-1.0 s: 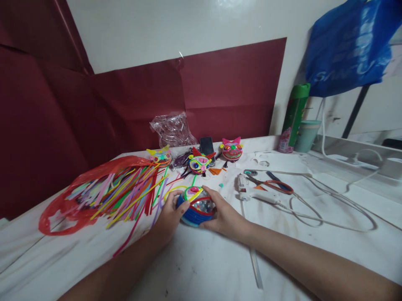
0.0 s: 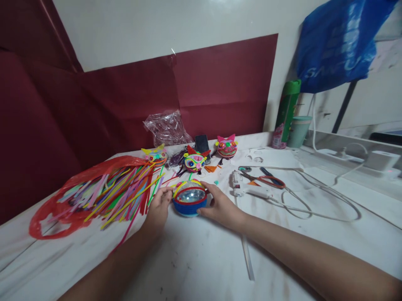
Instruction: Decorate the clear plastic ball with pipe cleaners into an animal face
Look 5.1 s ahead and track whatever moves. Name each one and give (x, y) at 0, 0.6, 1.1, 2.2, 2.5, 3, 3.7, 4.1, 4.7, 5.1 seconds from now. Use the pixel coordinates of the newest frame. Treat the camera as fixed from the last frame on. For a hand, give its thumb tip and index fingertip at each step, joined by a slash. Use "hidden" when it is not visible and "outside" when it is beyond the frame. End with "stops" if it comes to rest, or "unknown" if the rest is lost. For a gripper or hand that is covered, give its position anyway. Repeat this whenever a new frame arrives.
left hand: (173, 191)/(173, 191) (185, 203)/(179, 186) (182, 203)/(179, 185) (178, 201)/(180, 184) (185, 207)/(175, 181) (187, 203)/(179, 186) (184, 201)/(180, 186) (181, 199)/(180, 183) (189, 210)/(179, 184) (188, 208)/(181, 185)
right hand: (199, 211)/(199, 182) (201, 209)/(198, 182) (200, 202)/(198, 186) (200, 198)/(201, 187) (199, 196)/(199, 186) (196, 207)/(196, 189) (197, 205)/(196, 188) (197, 205)/(197, 189) (197, 205)/(196, 189) (202, 195)/(201, 187)

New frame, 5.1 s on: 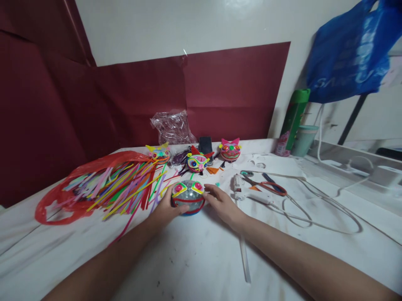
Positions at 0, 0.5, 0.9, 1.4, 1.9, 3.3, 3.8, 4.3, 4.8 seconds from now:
clear plastic ball decorated with pipe cleaners: (188, 197) (188, 197) (191, 201) (189, 201) (191, 194) (190, 190) stops
white hot glue gun: (242, 190) (242, 190) (242, 190) (242, 190) (242, 190) (240, 185) (250, 172) (250, 170) (246, 173)
left hand: (189, 206)/(183, 183) (188, 207)/(179, 181) (187, 204)/(182, 185) (187, 209)/(179, 185) (189, 207)/(180, 182) (172, 194)/(173, 192) (183, 214)/(188, 216) (193, 230)/(187, 238) (196, 239)/(189, 246)
right hand: (204, 194)/(202, 187) (201, 198)/(202, 190) (194, 217)/(198, 186) (192, 221)/(195, 186) (198, 208)/(199, 181) (254, 198)/(252, 190) (260, 178)/(257, 174) (256, 170)/(259, 174) (189, 229)/(197, 239)

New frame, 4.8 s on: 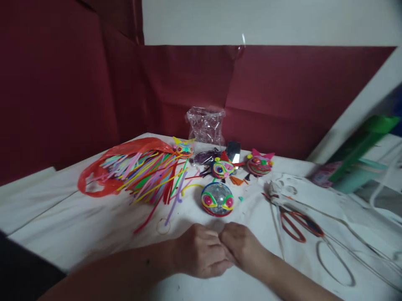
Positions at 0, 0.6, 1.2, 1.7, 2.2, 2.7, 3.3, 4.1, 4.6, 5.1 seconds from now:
pink pipe cleaner: hidden hidden hidden hidden hidden hidden hidden (163, 151) (141, 147) (166, 177)
left hand: (234, 264)/(221, 265) (230, 254)/(216, 257) (226, 245)/(219, 246) (172, 174)/(172, 174) (149, 173)/(146, 173) (152, 179)/(149, 177) (150, 171)/(148, 170) (160, 161)/(159, 163) (144, 147)/(144, 146) unknown
right hand: (219, 244)/(224, 255) (217, 248)/(220, 254) (217, 245)/(218, 251) stops

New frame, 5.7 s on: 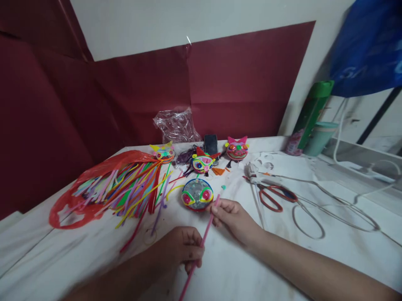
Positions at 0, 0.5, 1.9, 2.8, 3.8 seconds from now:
clear plastic ball decorated with pipe cleaners: (197, 194) (198, 193) (199, 180) stops
pink pipe cleaner: (201, 246) (198, 244) (194, 234) (188, 239) (187, 241)
left hand: (205, 256)/(200, 254) (197, 208)/(191, 180) (208, 217)/(205, 224) (205, 218)/(201, 225) (208, 216)/(202, 225)
right hand: (211, 207)/(207, 212) (209, 202)/(207, 213) (210, 201)/(210, 204) (208, 211)/(208, 217) (205, 213)/(205, 217)

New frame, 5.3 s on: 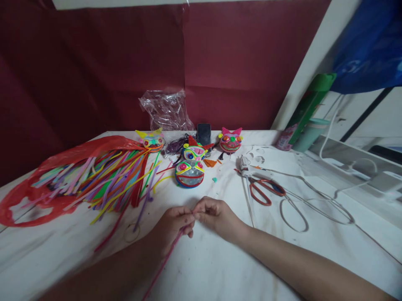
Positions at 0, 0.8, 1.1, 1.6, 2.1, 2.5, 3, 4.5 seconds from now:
pink pipe cleaner: (172, 247) (170, 250) (169, 252) (193, 214) (195, 220) (193, 213) (193, 212) (196, 221)
left hand: (197, 217)/(191, 224) (192, 217)/(188, 225) (194, 218)/(190, 226) (189, 218)/(189, 224) (190, 223)/(190, 232) (193, 215)/(190, 222) (191, 214)/(189, 223) (192, 220)/(191, 228)
right hand: (192, 214)/(195, 219) (195, 216)/(195, 221) (199, 216)/(197, 221) (194, 216)/(196, 220) (201, 221)/(197, 227) (195, 212)/(196, 218) (194, 216)/(195, 220) (203, 221)/(198, 227)

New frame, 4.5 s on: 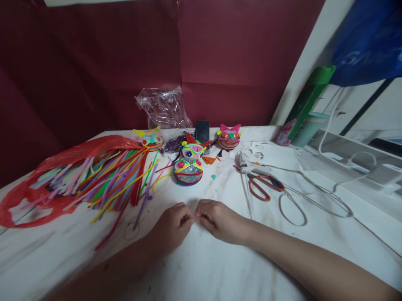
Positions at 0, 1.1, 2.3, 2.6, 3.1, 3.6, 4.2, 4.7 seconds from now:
pink pipe cleaner: (194, 218) (192, 209) (194, 211) (194, 215) (192, 210) (194, 216) stops
right hand: (201, 218)/(196, 224) (190, 212)/(196, 216) (193, 210)/(196, 216) (201, 213)/(197, 220) (194, 214)/(195, 219) (200, 217)/(197, 224) (197, 213)/(197, 220) (195, 214)/(195, 219)

